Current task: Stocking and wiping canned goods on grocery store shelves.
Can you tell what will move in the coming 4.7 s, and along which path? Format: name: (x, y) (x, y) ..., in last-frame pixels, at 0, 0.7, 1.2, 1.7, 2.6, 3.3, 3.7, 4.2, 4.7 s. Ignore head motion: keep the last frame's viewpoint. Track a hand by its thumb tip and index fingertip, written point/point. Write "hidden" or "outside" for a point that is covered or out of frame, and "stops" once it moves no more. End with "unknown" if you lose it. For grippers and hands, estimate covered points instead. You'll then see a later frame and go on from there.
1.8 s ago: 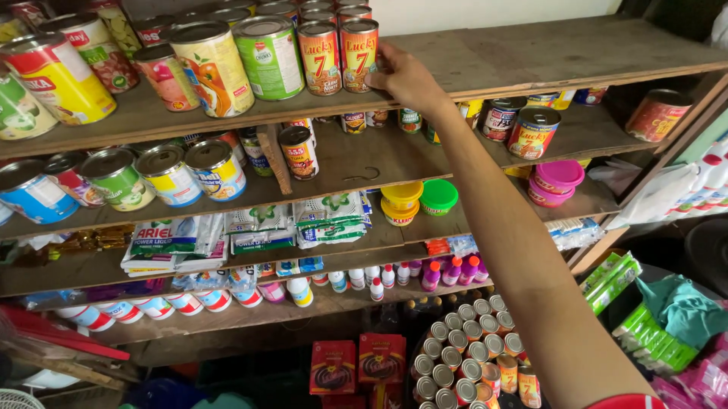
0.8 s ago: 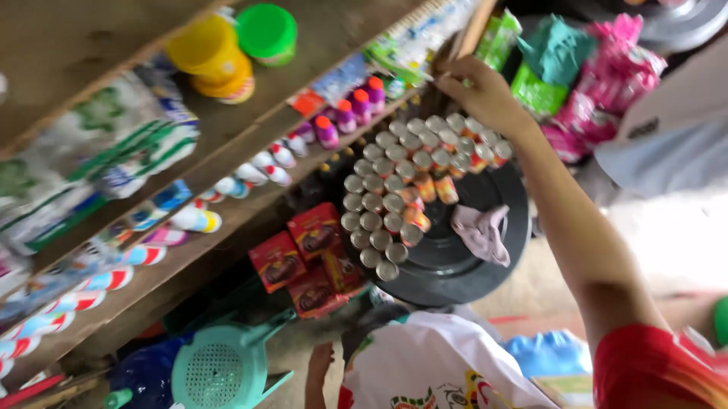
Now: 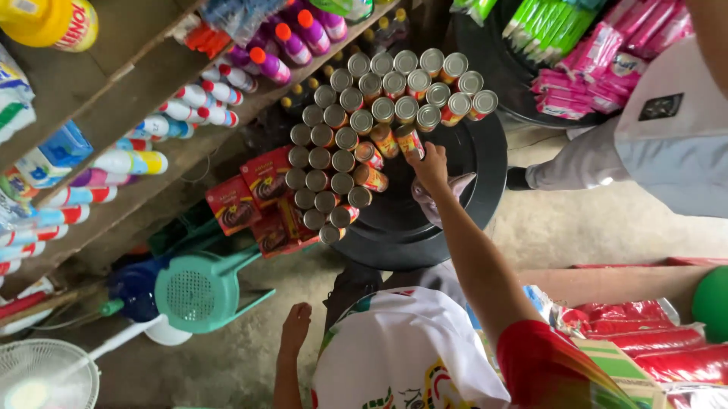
small orange Lucky 7 can: (409, 143) (406, 158) (382, 230) (377, 242) (380, 245) (353, 243) (339, 241) (353, 225) (368, 232)
pale lilac cloth: (441, 198) (441, 198) (441, 198) (430, 196) (430, 203) (388, 230) (379, 234) (368, 213) (385, 203)
left hand: (308, 304)/(307, 302) (345, 267)/(346, 265) (384, 220)/(380, 213) (370, 229)/(372, 224) (373, 230)/(373, 222) (328, 224)/(364, 216) (318, 213)/(360, 212) (352, 184)/(375, 170) (366, 189)/(401, 175)
right hand: (408, 157)/(424, 142) (404, 171)/(413, 162) (406, 230)/(410, 208) (417, 220)/(416, 211) (429, 192)/(436, 189) (389, 207)/(381, 191) (398, 215)/(372, 210) (370, 234)/(378, 211) (381, 227)/(388, 203)

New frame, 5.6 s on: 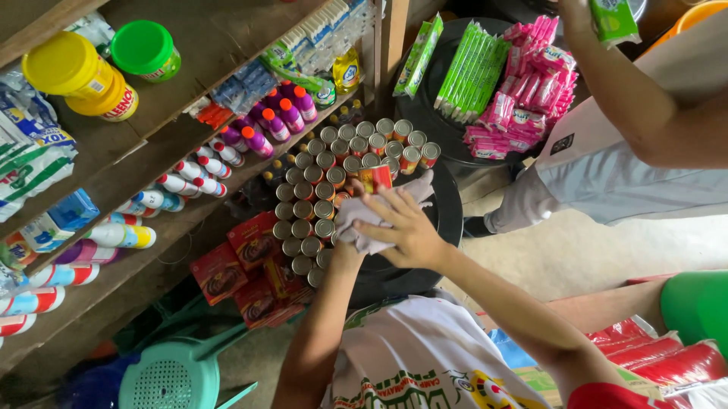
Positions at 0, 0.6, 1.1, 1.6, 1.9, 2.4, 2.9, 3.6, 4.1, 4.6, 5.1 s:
small orange Lucky 7 can: (373, 184) (379, 200) (369, 200) (364, 206) (370, 210) (368, 214) (366, 203) (376, 208) (357, 195) (361, 199) (365, 202)
pale lilac cloth: (373, 218) (387, 168) (375, 168) (372, 185) (381, 192) (377, 192) (375, 198) (408, 239) (393, 230) (381, 200) (385, 201)
left hand: (373, 195)/(374, 169) (373, 185)/(384, 170) (361, 186)/(372, 172) (352, 191)/(370, 174) (361, 193)/(379, 179) (368, 198)/(376, 184) (368, 199)/(372, 177) (395, 228)/(383, 189) (374, 209)/(354, 176) (361, 209)/(361, 180) (369, 210)/(366, 182)
right hand: (381, 235)/(363, 216) (387, 202)/(383, 173) (380, 201)/(374, 172) (383, 213)/(376, 185) (384, 223)/(375, 201) (383, 222)/(372, 200) (377, 230)/(372, 206) (401, 181)/(380, 189) (383, 235)/(387, 222) (386, 211)/(377, 189) (385, 212)/(380, 189)

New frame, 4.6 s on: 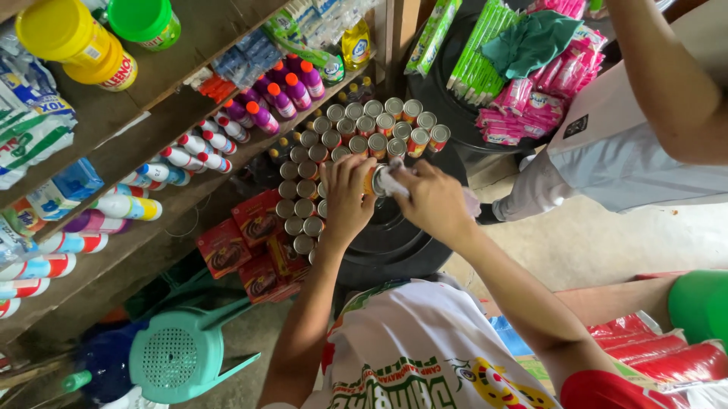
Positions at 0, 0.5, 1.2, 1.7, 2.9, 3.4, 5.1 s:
small orange Lucky 7 can: (372, 181) (376, 184) (382, 185) (406, 189) (374, 172) (372, 171) (376, 199)
pale lilac cloth: (394, 182) (397, 184) (401, 188) (435, 180) (410, 173) (411, 186) (419, 195)
left hand: (371, 191)/(373, 160) (379, 192)/(378, 163) (385, 192)/(385, 161) (419, 198)/(406, 160) (355, 165)/(377, 151) (371, 170)/(385, 152) (386, 213)/(374, 187)
right hand: (398, 194)/(390, 171) (397, 194)/(393, 171) (411, 215)/(389, 189) (442, 159)/(433, 156) (411, 188)/(410, 162) (411, 196)/(410, 176) (424, 188)/(420, 186)

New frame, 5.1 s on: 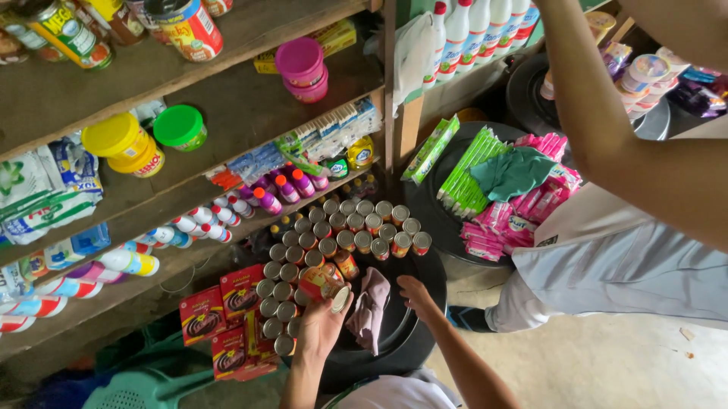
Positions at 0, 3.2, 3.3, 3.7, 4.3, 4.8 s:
small orange Lucky 7 can: (325, 286) hidden hidden hidden (290, 260) (293, 243)
right hand: (399, 280)/(399, 277) outside outside outside (415, 158)/(408, 159) (314, 244)/(310, 237)

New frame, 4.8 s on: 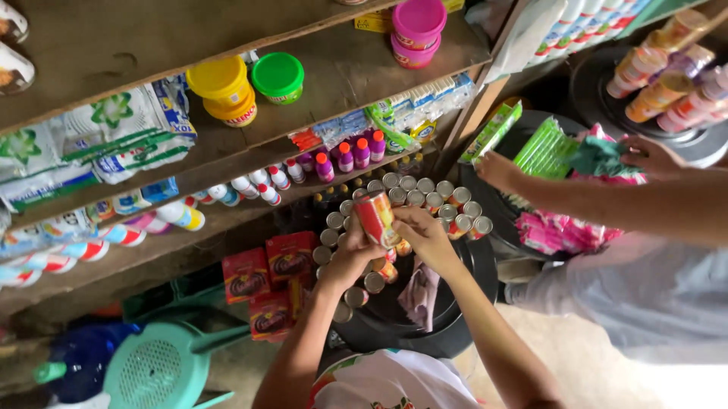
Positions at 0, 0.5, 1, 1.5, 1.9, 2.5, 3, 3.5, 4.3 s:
small orange Lucky 7 can: (377, 219) (343, 182) (296, 161) outside outside outside outside outside outside
left hand: (384, 249)/(375, 200) (360, 214)/(329, 156) (330, 192)/(303, 150) (230, 128)/(169, 75) (156, 19)/outside outside outside outside outside
right hand: (399, 224)/(392, 214) (352, 205)/(358, 180) (328, 176)/(327, 139) (252, 36)/outside outside outside outside outside outside

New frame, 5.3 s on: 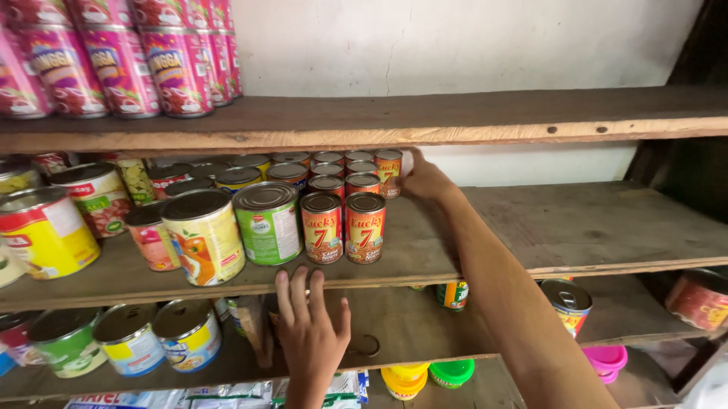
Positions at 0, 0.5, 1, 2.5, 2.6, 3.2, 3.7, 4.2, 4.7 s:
left hand: (341, 300)/(318, 275) (348, 303)/(320, 268) (293, 399)/(285, 390) outside outside outside outside outside outside
right hand: (394, 183)/(415, 147) (489, 249)/(490, 245) outside outside outside outside outside outside outside

